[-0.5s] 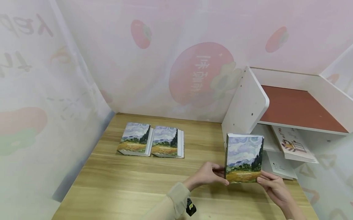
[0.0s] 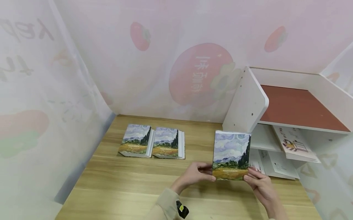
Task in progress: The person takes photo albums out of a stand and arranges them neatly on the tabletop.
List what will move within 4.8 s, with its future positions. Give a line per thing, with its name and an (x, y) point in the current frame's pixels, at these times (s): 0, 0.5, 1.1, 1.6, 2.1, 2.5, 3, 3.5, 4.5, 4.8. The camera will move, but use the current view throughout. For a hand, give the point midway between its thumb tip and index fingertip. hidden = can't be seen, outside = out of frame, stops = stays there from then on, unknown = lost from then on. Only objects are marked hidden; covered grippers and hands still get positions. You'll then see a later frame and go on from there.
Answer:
landscape painting photo album: (231, 156) (219, 156) (209, 151) (204, 149) (202, 149) (202, 149) (202, 147) (201, 147) (199, 145) (198, 145)
left hand: (210, 171) (198, 171) (189, 166) (185, 163) (185, 161) (186, 161) (186, 158) (186, 157) (184, 154) (184, 154)
right hand: (241, 172) (230, 173) (219, 168) (214, 165) (213, 164) (213, 163) (212, 160) (212, 160) (209, 157) (208, 157)

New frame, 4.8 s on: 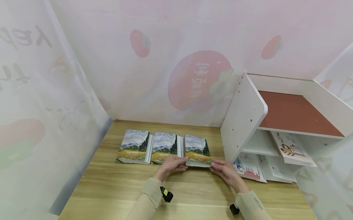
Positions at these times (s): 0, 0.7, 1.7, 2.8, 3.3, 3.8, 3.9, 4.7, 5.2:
left hand: (183, 159) (183, 162) (183, 162) (183, 162) (182, 162) (177, 162) (177, 162) (185, 170) (189, 173)
right hand: (208, 161) (207, 165) (206, 164) (206, 164) (206, 165) (208, 171) (209, 172) (219, 178) (227, 183)

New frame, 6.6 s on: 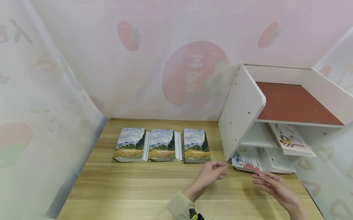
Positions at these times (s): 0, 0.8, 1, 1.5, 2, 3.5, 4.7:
white album with room illustration: (290, 139) (290, 139) (290, 139) (290, 139) (289, 139) (275, 142) (271, 146)
left hand: (222, 166) (238, 160) (245, 157) (261, 152) (261, 151) (260, 146) (260, 157)
right hand: (253, 174) (268, 168) (282, 164) (307, 152) (305, 152) (287, 153) (285, 157)

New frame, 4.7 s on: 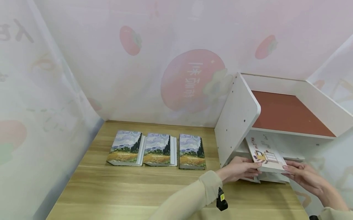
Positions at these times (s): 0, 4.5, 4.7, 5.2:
white album with room illustration: (266, 154) (235, 174) (229, 173) (214, 171)
left hand: (255, 164) (216, 196) (209, 193) (196, 191)
right hand: (280, 165) (245, 191) (238, 189) (224, 187)

